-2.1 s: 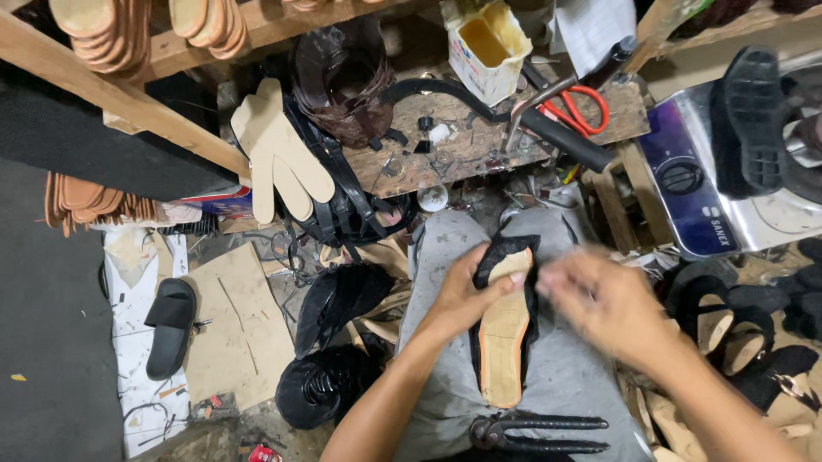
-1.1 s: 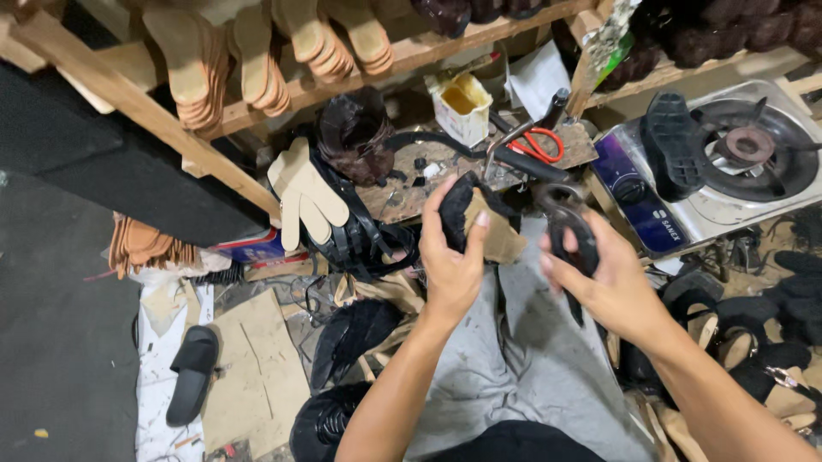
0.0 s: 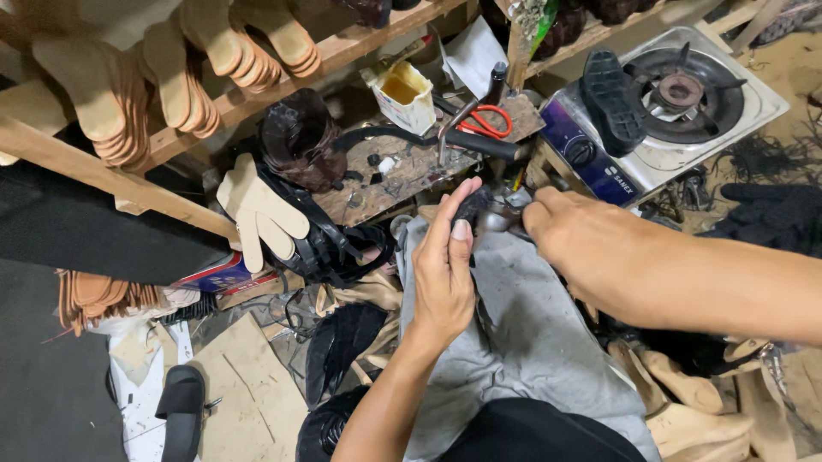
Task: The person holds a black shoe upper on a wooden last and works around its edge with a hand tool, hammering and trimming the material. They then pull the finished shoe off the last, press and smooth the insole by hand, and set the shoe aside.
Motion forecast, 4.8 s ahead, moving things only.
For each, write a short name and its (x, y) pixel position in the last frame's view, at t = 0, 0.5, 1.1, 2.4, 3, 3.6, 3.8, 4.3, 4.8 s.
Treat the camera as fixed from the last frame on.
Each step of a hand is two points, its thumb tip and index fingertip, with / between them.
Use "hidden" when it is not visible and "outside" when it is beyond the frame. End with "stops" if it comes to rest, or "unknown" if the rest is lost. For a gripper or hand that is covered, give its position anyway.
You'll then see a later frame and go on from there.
black shoe on wooden last: (478, 212) (429, 217) (429, 222) (432, 229) (431, 229) (434, 235) (436, 235) (425, 243) (420, 247)
black-handled lasting pliers: (514, 209) (463, 218) (462, 224) (458, 231) (452, 238) (444, 266) (461, 274) (436, 285) (418, 305)
left hand: (460, 220)/(468, 181) (427, 209)/(420, 162) (426, 217)/(407, 154) (420, 222)/(400, 159) (413, 230)/(401, 178) (408, 242)/(401, 199) (405, 246)/(398, 202) (398, 264)/(393, 220) (399, 269)/(399, 245)
right hand: (562, 258)/(539, 230) (501, 246)/(495, 228) (509, 244)/(500, 227) (506, 256)/(487, 230) (468, 268)/(474, 250) (445, 287)/(456, 265) (444, 295)/(453, 291) (432, 306)/(444, 311) (415, 333)/(409, 324)

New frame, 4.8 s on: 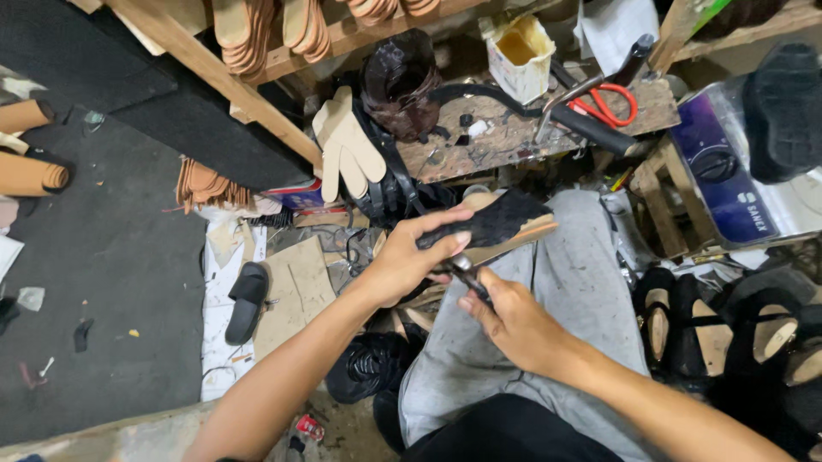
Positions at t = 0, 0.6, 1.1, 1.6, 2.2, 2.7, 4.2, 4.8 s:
black shoe on wooden last: (492, 225) (516, 285) (529, 281) (539, 286) (539, 290) (539, 293) (524, 284) (511, 238)
black-handled lasting pliers: (473, 281) (513, 395) stops
black-handled cobbler's hammer: (584, 126) (584, 126) (580, 129) (636, 317) (645, 303) (629, 284) (609, 152) (585, 124)
left hand: (464, 241)/(472, 217) (531, 233)/(530, 238) (544, 208)/(561, 219) (537, 188)/(572, 227) (540, 192)/(574, 228) (540, 187)/(576, 226) (526, 257)/(526, 238) (481, 190)/(501, 179)
right hand: (462, 307)/(458, 296) (605, 154)/(607, 144) (582, 155)/(594, 125) (621, 319)/(627, 308) (605, 300)/(614, 286) (592, 309)/(601, 291) (603, 167)/(623, 147) (587, 227)/(575, 212)

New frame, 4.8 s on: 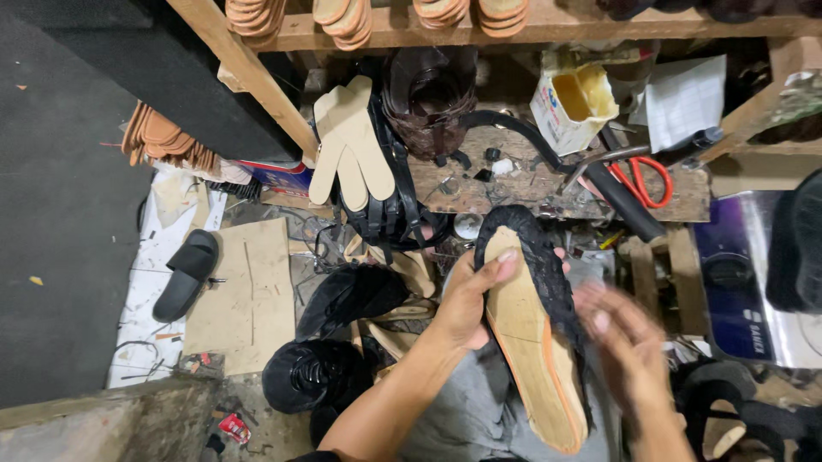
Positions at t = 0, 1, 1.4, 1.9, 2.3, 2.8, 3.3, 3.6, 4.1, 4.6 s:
black shoe on wooden last: (530, 327) (557, 327) (552, 364) (557, 412) (562, 415) (565, 427) (566, 434) (548, 422) (531, 391) (527, 388)
left hand: (510, 263)/(532, 252) (532, 373)/(538, 297) (530, 362)/(528, 311) (556, 451)/(570, 346) (559, 455)/(584, 369) outside/(582, 394) outside/(562, 348) (550, 444)/(558, 376) (534, 391)/(530, 345) (539, 391)/(543, 347)
right hand: (601, 318)/(587, 291) (497, 460)/(608, 425) outside (544, 438)/(576, 354) (553, 443)/(581, 365) outside/(590, 396) outside/(592, 454) (526, 448)/(569, 427) (530, 361)/(550, 343) (535, 344)/(545, 339)

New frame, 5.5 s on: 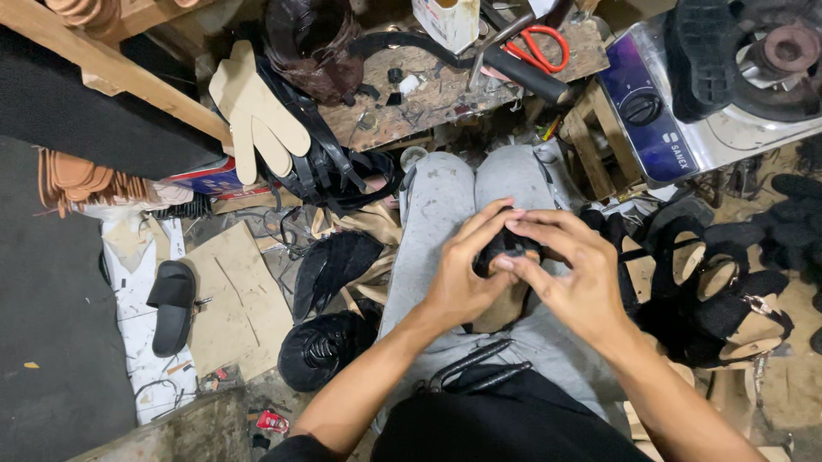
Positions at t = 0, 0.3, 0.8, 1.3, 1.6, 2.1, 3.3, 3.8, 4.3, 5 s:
black shoe on wooden last: (503, 276) (508, 278) (511, 277) (511, 304) (513, 285) (522, 281) (524, 246) (510, 258) (495, 211) (557, 277)
left hand: (519, 271)/(518, 212) (532, 304)/(530, 222) (529, 290)/(535, 230) (527, 344)/(511, 253) (536, 330)/(497, 238) (530, 330)/(509, 234) (532, 298)/(512, 206) (461, 242)/(491, 227) (480, 237)/(474, 183) (467, 276)/(463, 256)
right hand: (507, 264)/(514, 226) (524, 277)/(519, 250) (534, 275)/(526, 256) (530, 342)/(564, 264) (547, 336)/(602, 256) (550, 330)/(598, 254) (561, 298)/(564, 236) (557, 326)/(575, 257) (524, 336)/(537, 288) (567, 331)/(587, 250)

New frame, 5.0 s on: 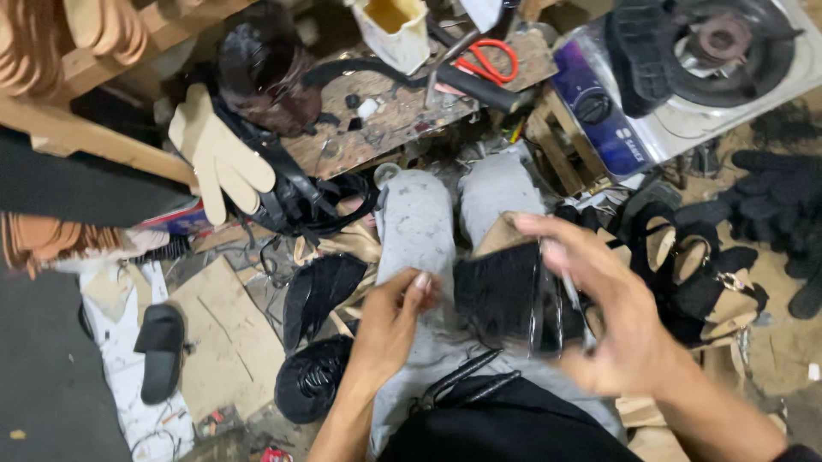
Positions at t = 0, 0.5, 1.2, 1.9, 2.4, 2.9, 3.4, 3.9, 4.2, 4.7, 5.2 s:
black shoe on wooden last: (516, 289) (484, 293) (484, 320) (475, 319) (464, 322) (452, 304) (455, 309) (476, 306) (475, 297) (478, 323) (461, 321)
left hand: (441, 291)/(437, 271) (491, 299)/(475, 229) (500, 336)/(495, 268) (468, 328)/(468, 290) (453, 319)/(444, 277) (462, 334)/(456, 257) (470, 353)/(451, 262) (479, 327)/(470, 257) (481, 320)/(463, 246) (451, 318)/(449, 272) (421, 306)/(421, 258)
right hand: (535, 339)/(539, 261) (483, 295)/(485, 228) (473, 307)/(493, 295) (451, 312)/(475, 296) (429, 292)/(457, 283) (459, 323)/(458, 294) (473, 326)/(464, 300) (485, 310)/(491, 289) (487, 302)/(494, 275) (459, 288)/(476, 279) (423, 283)/(447, 273)

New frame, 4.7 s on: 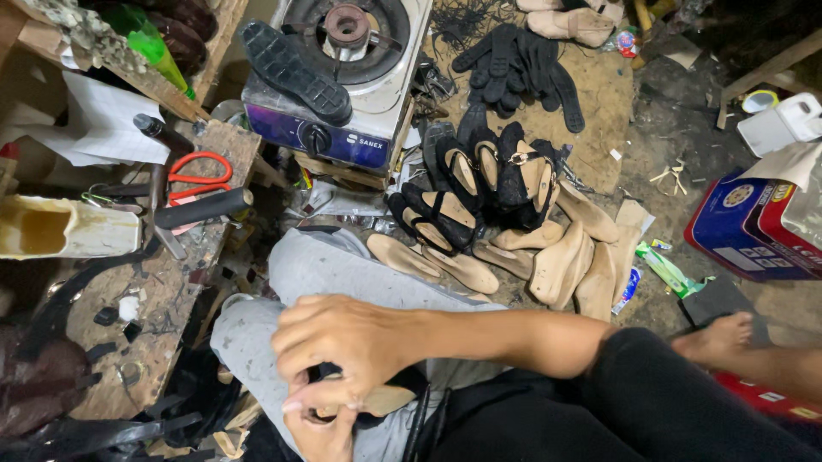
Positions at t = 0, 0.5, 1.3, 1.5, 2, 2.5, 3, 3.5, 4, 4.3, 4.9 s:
black shoe on wooden last: (366, 391) (363, 393) (362, 390) (362, 389) (361, 390) (362, 390) (365, 387) (368, 392) (369, 390) (291, 397) (297, 380)
left hand: (356, 397)/(321, 361) (332, 405)/(297, 365) (327, 399)/(280, 351) (325, 400)/(277, 352) (322, 398)/(265, 357) (321, 397)/(273, 347) (326, 397)/(274, 348) (328, 394)/(280, 350) (347, 392)/(294, 340) (355, 393)/(229, 364) (315, 441)/(227, 378)
right hand: (298, 415)/(310, 386) (277, 430)/(296, 392) (261, 409)/(287, 382) (259, 409)/(286, 381) (256, 416)/(282, 382) (259, 415)/(287, 378) (271, 404)/(289, 380) (284, 420)/(299, 385) (280, 413)/(296, 382) (340, 429)/(295, 366) (370, 390)/(319, 346)

